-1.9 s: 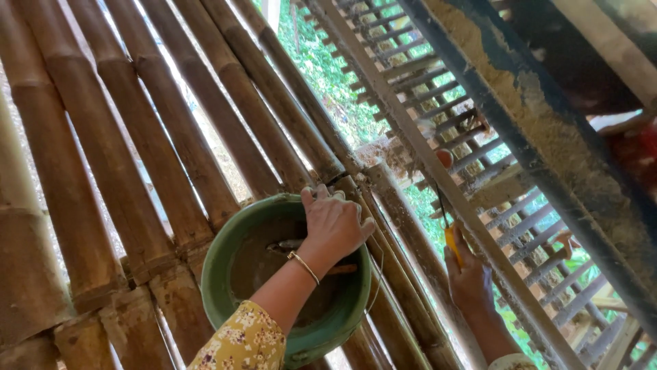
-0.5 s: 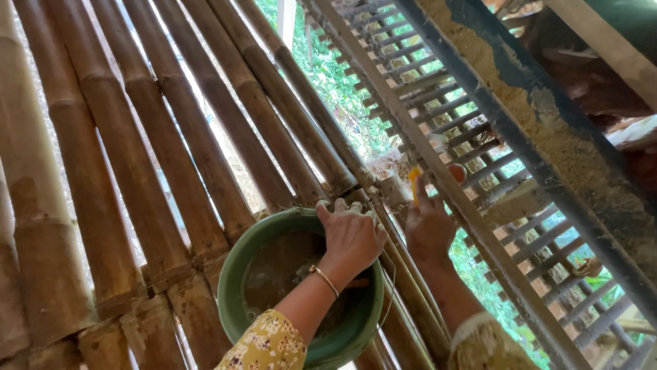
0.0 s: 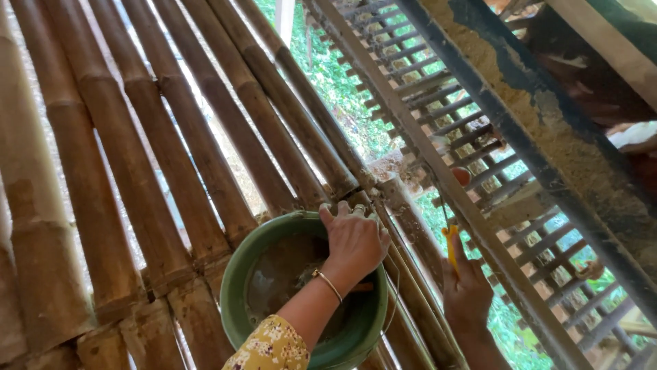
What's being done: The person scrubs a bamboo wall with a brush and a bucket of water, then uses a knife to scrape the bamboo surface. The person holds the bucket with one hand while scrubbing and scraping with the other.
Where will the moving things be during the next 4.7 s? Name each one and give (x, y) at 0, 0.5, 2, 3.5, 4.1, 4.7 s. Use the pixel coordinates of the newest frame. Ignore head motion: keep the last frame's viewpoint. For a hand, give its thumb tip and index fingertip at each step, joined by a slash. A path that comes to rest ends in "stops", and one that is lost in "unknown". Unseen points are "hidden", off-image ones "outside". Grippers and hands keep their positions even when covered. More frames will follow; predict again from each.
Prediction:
yellow-handled curved knife: (452, 238) (455, 270) (446, 251) (491, 330) (484, 318) (478, 293)
left hand: (387, 234)/(368, 253) (384, 232)/(368, 250) (387, 233)/(366, 253) (391, 233)/(375, 259) stops
right hand: (445, 262)/(457, 236) (450, 292)/(464, 266) (442, 265)/(455, 241) (486, 346)/(500, 322) (476, 335)/(493, 309) (471, 307)/(486, 285)

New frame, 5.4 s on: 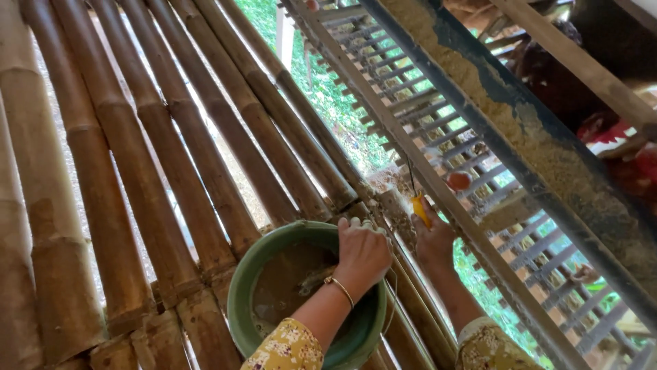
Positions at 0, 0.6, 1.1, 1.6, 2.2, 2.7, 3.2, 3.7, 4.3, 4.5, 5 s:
green plastic bucket: (306, 296) (304, 282) (305, 282) (298, 288) (298, 292) (304, 282) (311, 274) (315, 256) (300, 225) (297, 215) (281, 190)
yellow-handled curved knife: (420, 207) (394, 164) (406, 191) (446, 254) (453, 236) (443, 232) (428, 213) (420, 208) (375, 220) (379, 191) (387, 156)
left hand: (391, 243)/(380, 245) (356, 209)/(347, 219) (356, 205)/(347, 220) (354, 205)/(344, 217) (347, 204)/(338, 218) (350, 207)/(338, 219) (313, 226)/(298, 220) (321, 204)/(312, 197) (311, 177)/(307, 170) (305, 167)/(305, 160) (289, 144)/(289, 139)
right hand: (410, 218)/(417, 200) (383, 174)/(391, 160) (394, 202)/(404, 187) (436, 266)/(445, 248) (452, 247)/(457, 231) (438, 245)/(445, 227) (426, 226)/(435, 205) (423, 223)/(426, 199) (397, 233)/(373, 214) (405, 217)/(376, 188) (383, 164)/(394, 150)

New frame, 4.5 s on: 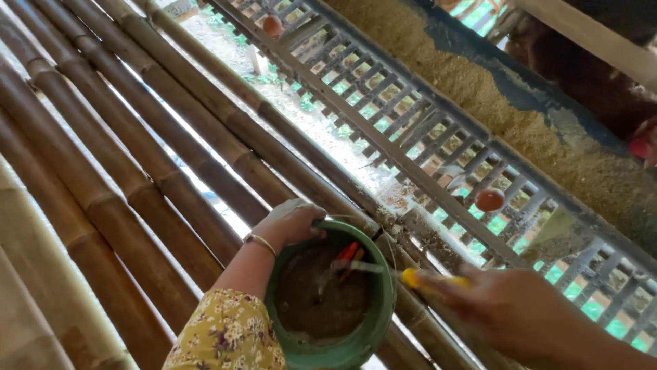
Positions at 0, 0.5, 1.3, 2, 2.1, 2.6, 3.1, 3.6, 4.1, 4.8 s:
green plastic bucket: (328, 293) (299, 269) (286, 251) (288, 247) (286, 252) (285, 251) (285, 250) (286, 252) (280, 260) (277, 261)
yellow-handled curved knife: (416, 279) (409, 204) (374, 180) (354, 152) (337, 130) (320, 121) (320, 109) (342, 139) (383, 188) (432, 259)
left hand: (323, 237)/(320, 225) (299, 215)/(297, 206) (294, 208)/(292, 202) (292, 208)/(292, 204) (272, 210)/(298, 198) (320, 212)/(316, 195) (304, 200)/(315, 201) (321, 212)/(315, 201) (297, 209)/(321, 194) (313, 217)/(332, 193)
right hand: (453, 309)/(413, 278) (407, 217)/(414, 194) (371, 192)/(377, 173) (350, 162)/(354, 144) (334, 140)/(339, 127) (316, 129)/(322, 115) (318, 125)/(325, 100) (340, 151)/(347, 126) (378, 202)/(389, 178) (431, 279)/(442, 250)

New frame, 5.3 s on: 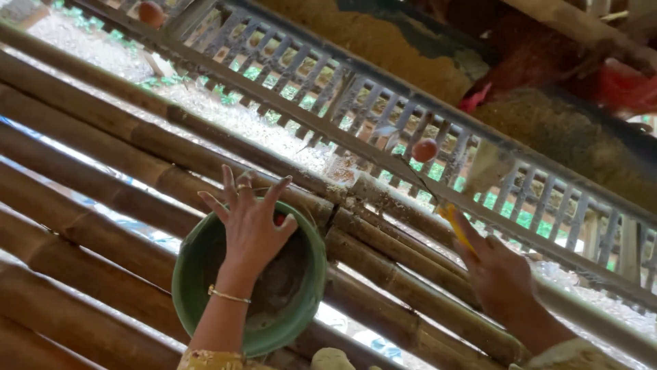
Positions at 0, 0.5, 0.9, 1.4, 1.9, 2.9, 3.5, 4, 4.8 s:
green plastic bucket: (248, 275) (265, 280) (276, 280) (285, 278) stops
yellow-handled curved knife: (452, 218) (506, 250) (493, 247) (482, 254) (416, 236) (407, 227) (399, 222) (418, 242) (446, 257)
left hand: (293, 218)/(289, 178) (326, 256)/(302, 203) (332, 266)/(313, 217) (337, 284)/(336, 227) (337, 282)/(334, 225) (348, 274)/(325, 228) (347, 273)/(326, 227) (345, 269)/(320, 227) (343, 276)/(329, 226)
right hand: (458, 249)/(458, 211) (516, 283)/(514, 244) (502, 277)/(503, 242) (483, 276)/(478, 248) (426, 250)/(415, 234) (412, 244)/(408, 231) (404, 238)/(405, 220) (424, 259)/(425, 236) (448, 272)/(447, 256)

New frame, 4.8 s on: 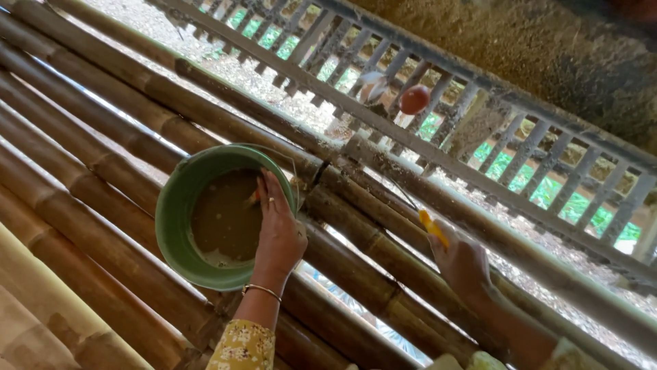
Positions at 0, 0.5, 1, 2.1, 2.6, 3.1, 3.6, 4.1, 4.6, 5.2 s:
green plastic bucket: (226, 218) (227, 217) (226, 219) (230, 212) (263, 200) (327, 201) (340, 212) (347, 214) (342, 214) (338, 213)
yellow-handled curved knife: (430, 224) (448, 222) (441, 243) (584, 319) (537, 265) (531, 252) (504, 236) (571, 299) (525, 248) (496, 229)
left hand: (292, 225)/(271, 172) (294, 225)/(270, 172) (294, 220)/(269, 175) (285, 226)/(281, 214) (303, 235)/(310, 219) (353, 248)/(369, 235) (367, 267)/(378, 257) (434, 243)/(434, 208) (417, 241)/(409, 189) (424, 245)/(410, 188)
right hand: (428, 240)/(433, 223) (454, 229)/(453, 223) (450, 269)/(455, 244) (590, 338)/(590, 314) (545, 280)/(542, 263) (544, 267)/(536, 254) (512, 249)/(506, 237) (556, 300)/(557, 273) (531, 265)/(526, 244) (498, 241)/(494, 224)

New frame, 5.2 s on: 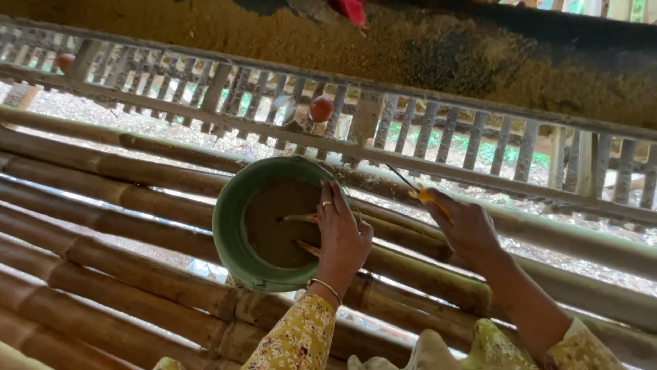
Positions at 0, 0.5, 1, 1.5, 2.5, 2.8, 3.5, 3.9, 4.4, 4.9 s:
yellow-handled curved knife: (426, 196) (415, 200) (392, 185) (421, 210) (433, 224) (448, 237) (512, 230) (497, 248) (458, 217) (456, 212)
right hand: (429, 206)/(424, 192) (417, 209)/(415, 198) (389, 192)/(389, 184) (424, 226)/(427, 203) (435, 236)/(433, 218) (453, 246)/(450, 228) (515, 240)/(508, 224) (500, 262)/(498, 249) (462, 236)/(462, 215) (460, 229)/(458, 209)

